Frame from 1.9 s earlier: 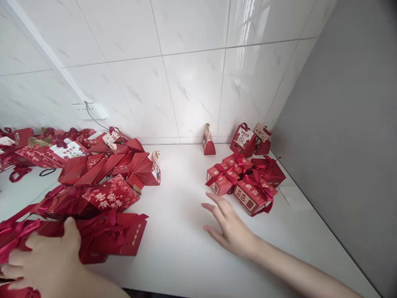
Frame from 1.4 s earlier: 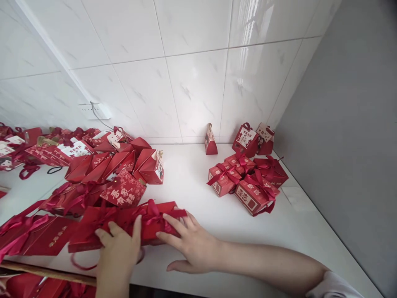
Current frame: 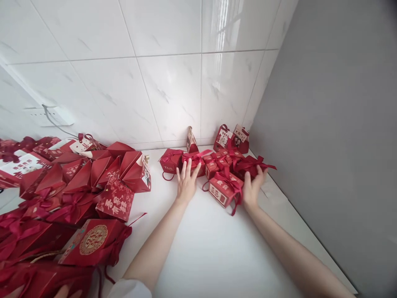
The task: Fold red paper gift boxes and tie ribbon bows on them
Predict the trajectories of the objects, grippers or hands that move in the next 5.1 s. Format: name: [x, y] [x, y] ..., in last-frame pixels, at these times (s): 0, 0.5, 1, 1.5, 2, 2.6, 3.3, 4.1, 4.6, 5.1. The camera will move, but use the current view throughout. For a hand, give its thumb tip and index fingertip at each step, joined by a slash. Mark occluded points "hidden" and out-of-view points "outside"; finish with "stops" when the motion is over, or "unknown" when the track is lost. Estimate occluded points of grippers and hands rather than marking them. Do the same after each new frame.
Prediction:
red gift box with magenta bow and cord handle: hidden hidden hidden [87, 214] [87, 214] [87, 214] [103, 233] [201, 194] [206, 200] [204, 199]
red floral gift pouch with gold characters: [115, 200] [115, 200] [115, 200] [115, 200] [115, 200] [115, 200] [115, 200] [115, 200] [126, 200] [144, 211]
red gift box with round gold medallion: [93, 242] [93, 242] [93, 242] [134, 227] [192, 190] [195, 174] stops
small red gift box with bow and gold lettering: hidden hidden hidden [124, 284] [164, 209] [170, 172] stops
red gift box with bow and cream label: [224, 189] [224, 189] [224, 189] [224, 189] [217, 185] [220, 175] stops
red patterned gift box with bow: [218, 164] [209, 161] stops
left hand: [195, 178]/[200, 164] [190, 184]/[188, 172] [122, 221]/[105, 208] [131, 231]/[118, 240] [186, 184]/[182, 189] [146, 163]/[145, 158] [102, 224]/[76, 228] [141, 229]/[137, 213] [133, 198]/[123, 200] [127, 205]/[131, 201]
right hand: [249, 174]/[259, 167] [221, 194]/[222, 181] [205, 213]/[195, 209] [192, 234]/[184, 223] [200, 203]/[188, 195] [182, 208]/[171, 203] [182, 215]/[172, 210] [187, 212]/[181, 210] [214, 207]/[214, 201] [221, 213]/[217, 206]

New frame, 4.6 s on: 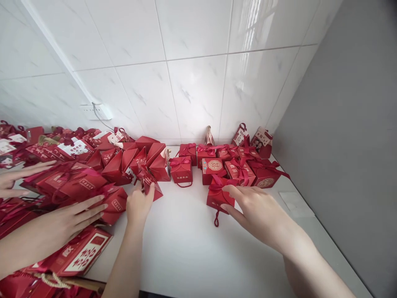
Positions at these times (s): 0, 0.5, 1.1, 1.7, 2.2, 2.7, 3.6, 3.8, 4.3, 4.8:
red gift box with magenta bow and cord handle: [220, 195] [218, 193] [218, 193] [218, 193] [218, 193] [218, 193] [222, 222] [225, 226] [219, 208] [208, 202]
red floral gift pouch with gold characters: [150, 183] [165, 193] [207, 211] [239, 163] [226, 126] [226, 130] [226, 137] stops
left hand: [153, 185]/[145, 185] [149, 188]/[152, 186] [211, 200]/[193, 202] [203, 166]/[205, 160] [193, 164]/[197, 164] [193, 167]/[197, 167] [212, 209]/[211, 182] [215, 234]/[224, 198] [211, 199]/[215, 187] [201, 199]/[196, 200]
right hand: [227, 202]/[228, 197] [234, 208]/[231, 201] [233, 203]/[225, 197] [266, 160]/[266, 169] [232, 123]/[232, 129] unknown

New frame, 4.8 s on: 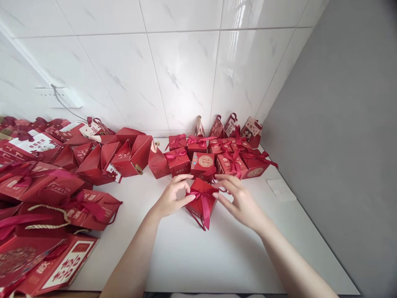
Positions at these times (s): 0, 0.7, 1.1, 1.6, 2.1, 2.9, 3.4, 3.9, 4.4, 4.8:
red gift box with magenta bow and cord handle: [202, 199] [192, 198] [191, 200] [191, 199] [193, 194] stops
left hand: [195, 196]/[188, 197] [184, 183]/[186, 193] [189, 188]/[178, 194] [191, 191]/[178, 194] [184, 181]/[182, 193] [187, 184]/[178, 193] [188, 184]/[183, 187] [190, 194]/[188, 195] [185, 190]/[180, 194] [191, 205]/[182, 206]
right hand: [217, 195]/[213, 189] [184, 226]/[177, 222] [191, 232]/[186, 228] [191, 227]/[189, 221] [188, 226]/[187, 229] [204, 222]/[203, 231] [207, 217]/[204, 213] [213, 202]/[212, 197] [199, 197]/[195, 189] [198, 206]/[190, 195]

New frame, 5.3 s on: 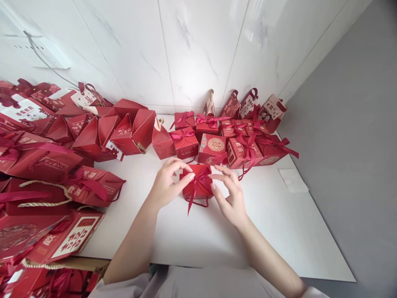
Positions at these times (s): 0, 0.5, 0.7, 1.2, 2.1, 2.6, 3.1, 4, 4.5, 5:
red gift box with magenta bow and cord handle: [197, 182] [201, 190] [201, 191] [202, 190] [203, 191] [199, 184] stops
left hand: [193, 174]/[190, 173] [203, 188]/[201, 189] [203, 188]/[201, 189] [192, 188]/[188, 186] [205, 190]/[185, 189] [195, 171]/[193, 181] [197, 175]/[185, 184] [197, 178]/[180, 182] [200, 186]/[183, 185] unknown
right hand: [214, 186]/[209, 178] [213, 184]/[214, 183] [211, 188]/[214, 188] [213, 185]/[214, 185] [218, 183]/[215, 179] [202, 205]/[197, 215] [199, 203]/[190, 205] [204, 214]/[211, 225] [196, 220]/[197, 234] [227, 214]/[223, 220]

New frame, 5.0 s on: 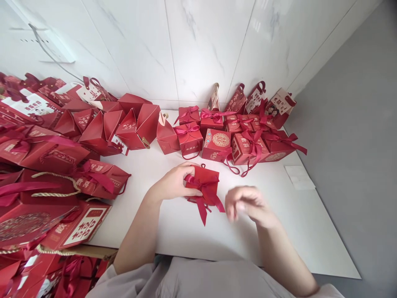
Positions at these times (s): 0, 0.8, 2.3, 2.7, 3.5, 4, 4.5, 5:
red gift box with magenta bow and cord handle: [202, 178] [201, 175] [208, 184] [209, 184] [210, 185] [209, 186] stops
right hand: [233, 207]/[228, 214] [218, 182]/[219, 177] [226, 181]/[220, 176] [229, 182]/[223, 178] [227, 178]/[221, 167] [225, 178]/[219, 169] [222, 180]/[216, 173] [224, 180]/[217, 172]

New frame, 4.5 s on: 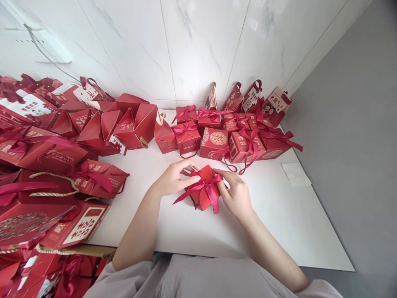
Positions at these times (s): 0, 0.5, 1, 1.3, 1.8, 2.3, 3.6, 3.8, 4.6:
left hand: [200, 177]/[201, 172] [198, 170]/[198, 174] [196, 190]/[187, 189] [196, 185]/[185, 194] [193, 187]/[179, 190] [195, 187]/[180, 194] [191, 179]/[185, 176] [197, 183]/[191, 181] [196, 169]/[188, 179]
right hand: [219, 178]/[213, 171] [221, 178]/[214, 170] [220, 179]/[214, 171] [222, 179]/[215, 172] [220, 180]/[214, 175] [220, 179]/[213, 174] [218, 181]/[214, 173] [219, 183]/[214, 176] [216, 181]/[221, 192]

